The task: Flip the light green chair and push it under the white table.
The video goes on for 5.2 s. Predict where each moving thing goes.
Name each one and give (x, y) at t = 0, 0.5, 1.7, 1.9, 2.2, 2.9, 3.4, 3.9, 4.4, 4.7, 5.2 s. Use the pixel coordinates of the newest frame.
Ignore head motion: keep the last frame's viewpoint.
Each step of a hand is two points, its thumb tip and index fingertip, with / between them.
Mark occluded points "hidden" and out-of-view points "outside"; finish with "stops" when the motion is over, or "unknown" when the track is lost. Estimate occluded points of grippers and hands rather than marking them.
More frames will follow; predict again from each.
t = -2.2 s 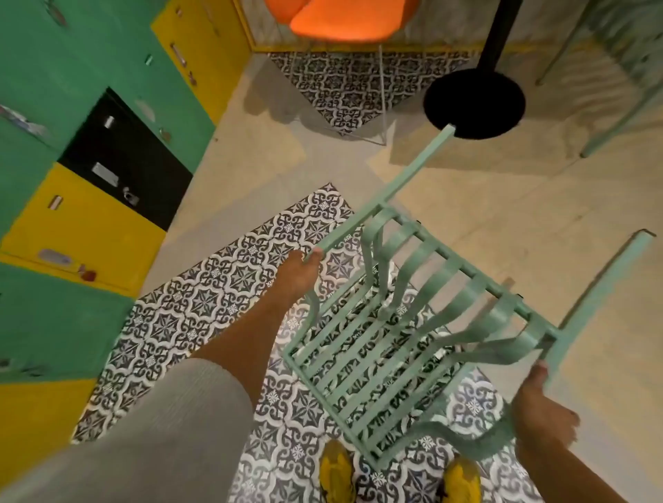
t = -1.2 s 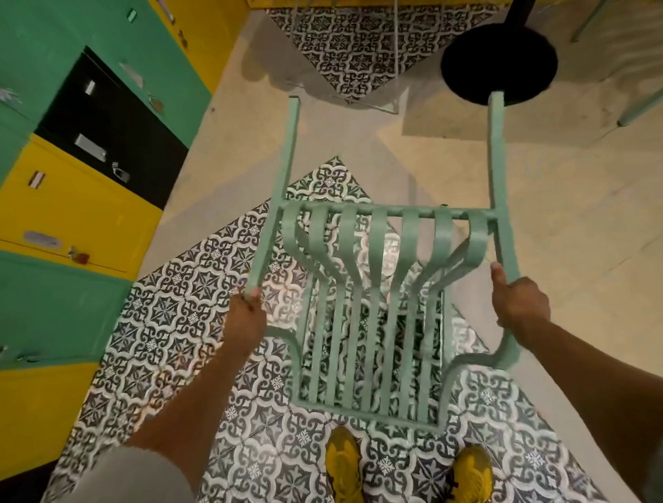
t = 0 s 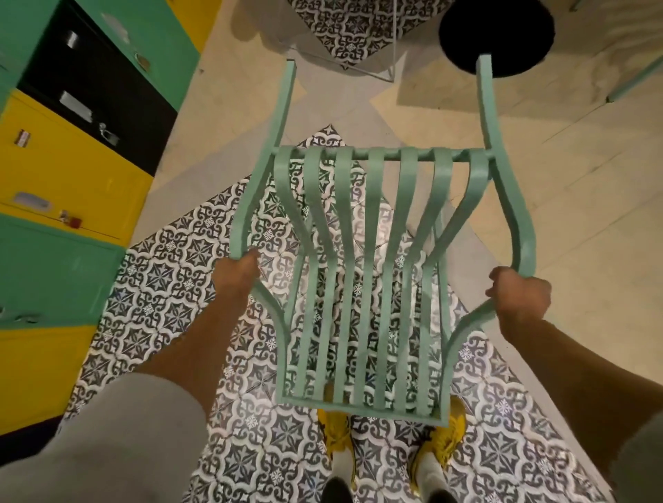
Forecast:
light green slatted chair: (369, 268) (369, 291) (367, 289) (369, 305) (374, 328) (374, 330) (377, 334) (378, 335) (380, 389) (380, 402) (404, 386)
left hand: (256, 254)/(251, 263) (223, 212)/(223, 229) (264, 324)/(265, 329) (256, 317)/(255, 328) (250, 307)/(238, 323) (250, 315)/(237, 344) (258, 304)/(236, 322) (255, 317)/(238, 309) (303, 476)/(291, 451) outside/(305, 463) outside/(336, 457)
right hand: (494, 274)/(504, 282) (528, 211)/(523, 230) (498, 299)/(505, 313) (509, 289)/(517, 305) (511, 298)/(514, 320) (514, 330)/(526, 365) (512, 320)/(525, 356) (510, 336)/(541, 330) (451, 469)/outside outside outside/(508, 497)

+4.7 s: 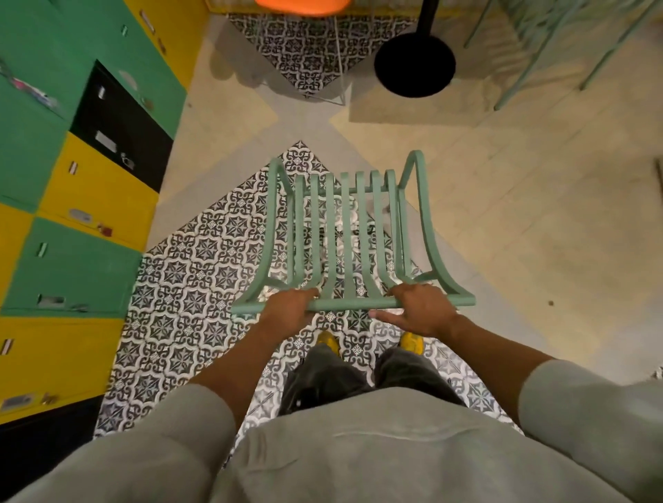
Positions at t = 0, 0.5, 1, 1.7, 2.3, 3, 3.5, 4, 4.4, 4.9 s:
light green slatted chair: (347, 251) (351, 250) (371, 245) (379, 218) (404, 182) (428, 139) (441, 107) (442, 87) (438, 77) (438, 78)
left hand: (319, 311)/(318, 290) (319, 307)/(332, 286) (331, 288)/(346, 272) (352, 255)/(360, 244) (399, 198)/(399, 185) (434, 123)/(433, 117) (454, 78)/(457, 74) (460, 50)/(461, 46) (451, 36)/(452, 33) (453, 34)/(451, 34)
right hand: (372, 311)/(399, 301) (392, 304)/(407, 292) (401, 302)/(423, 295) (404, 267)/(430, 266) (446, 206)/(468, 206) (479, 128)/(497, 136) (505, 81)/(522, 88) (505, 56)/(523, 59) (496, 43)/(514, 46) (499, 42)/(515, 44)

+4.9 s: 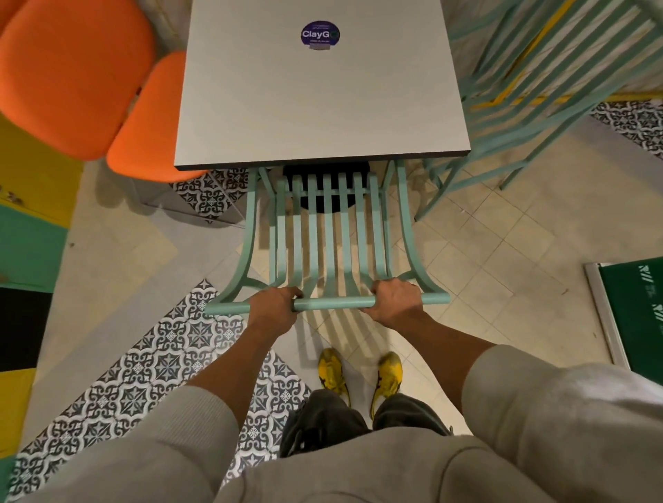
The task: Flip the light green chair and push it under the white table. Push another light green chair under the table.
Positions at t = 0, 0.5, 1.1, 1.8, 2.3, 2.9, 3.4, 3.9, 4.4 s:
light green slatted chair: (329, 249) (332, 244) (353, 237) stops
light green slatted chair: (518, 95) (518, 95) (518, 95) (518, 95) (518, 95) (516, 79) (497, 92) (484, 99) (485, 113)
left hand: (298, 303)/(300, 291) (318, 305)/(307, 289) (431, 258)/(385, 235) outside/(621, 183) outside outside outside/(657, 5) outside/(629, 11) (637, 6)/(620, 23)
right hand: (358, 303)/(381, 293) (362, 302)/(387, 289) (449, 250)/(460, 242) outside outside outside outside outside outside

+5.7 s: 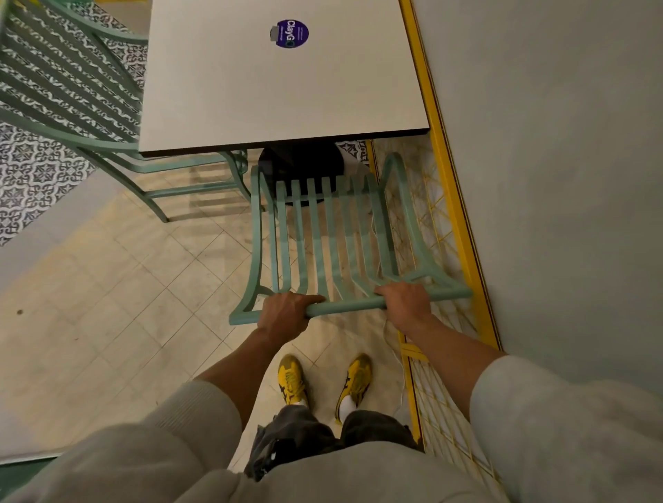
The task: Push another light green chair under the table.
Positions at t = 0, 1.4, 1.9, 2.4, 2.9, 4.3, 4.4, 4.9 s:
light green slatted chair: (98, 114) (98, 114) (98, 114) (98, 114) (98, 114) (142, 114) (148, 117) (164, 122)
light green slatted chair: (337, 254) (242, 196) stops
left hand: (313, 306)/(321, 288) (266, 320)/(231, 283) (94, 338)/(64, 300) (19, 260)/(18, 229) outside outside/(28, 7) (4, 5)/(32, 10) outside/(34, 4)
right hand: (384, 299)/(378, 290) (294, 290)/(312, 269) (154, 293)/(192, 253) (50, 225)/(104, 195) (2, 122)/(53, 114) outside/(5, 80) outside/(5, 84) outside/(14, 71)

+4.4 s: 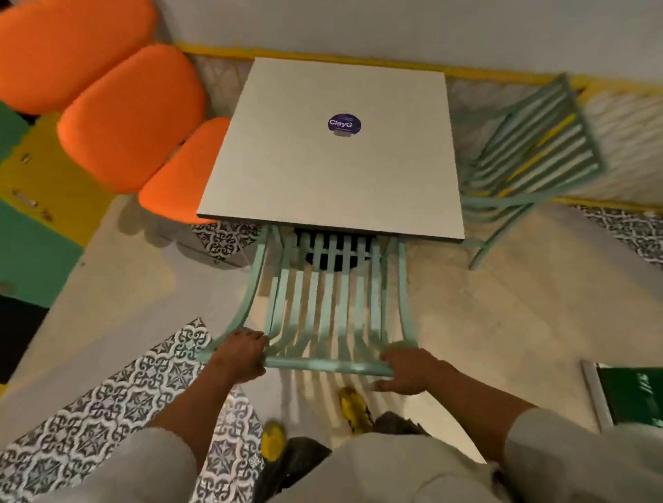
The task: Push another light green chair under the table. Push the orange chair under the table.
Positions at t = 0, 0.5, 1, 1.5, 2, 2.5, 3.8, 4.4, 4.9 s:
light green slatted chair: (324, 311) (311, 308) (312, 309) (304, 306) (116, 119) stops
orange padded chair: (145, 135) (145, 135) (145, 135) (145, 135) (145, 135) (145, 135) (145, 135) (161, 135) (164, 134)
left hand: (263, 363)/(266, 337) (241, 351)/(252, 339) (245, 353)/(256, 341) (262, 363)/(257, 320) (74, 303)/(51, 275) outside outside (43, 5)/(79, 4) outside/(82, 8)
right hand: (372, 384)/(387, 361) (358, 367)/(362, 356) (361, 366)/(363, 359) (302, 360)/(333, 330) (155, 285)/(178, 244) outside outside outside/(36, 26) (8, 8)/(23, 41)

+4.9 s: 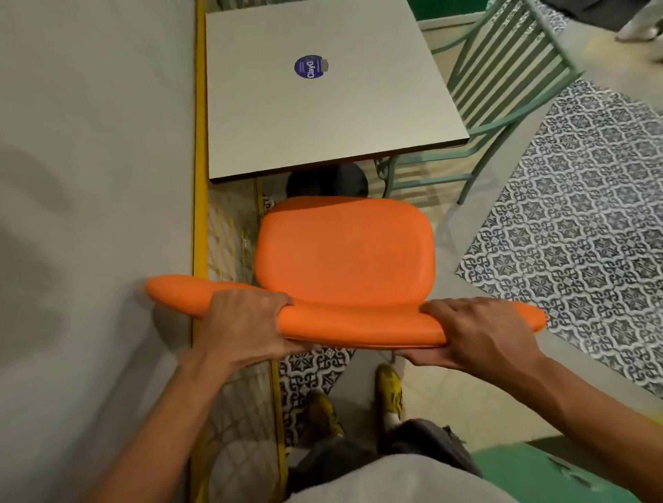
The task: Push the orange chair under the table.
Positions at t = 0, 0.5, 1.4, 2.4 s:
orange padded chair: (345, 285) (345, 287) (342, 254) (339, 247)
left hand: (324, 345)/(288, 311) (353, 361)/(304, 327) (356, 308)/(305, 281) (348, 294)/(299, 275)
right hand: (403, 352)/(432, 318) (424, 353)/(451, 310) (422, 290)/(456, 256) (414, 278)/(448, 250)

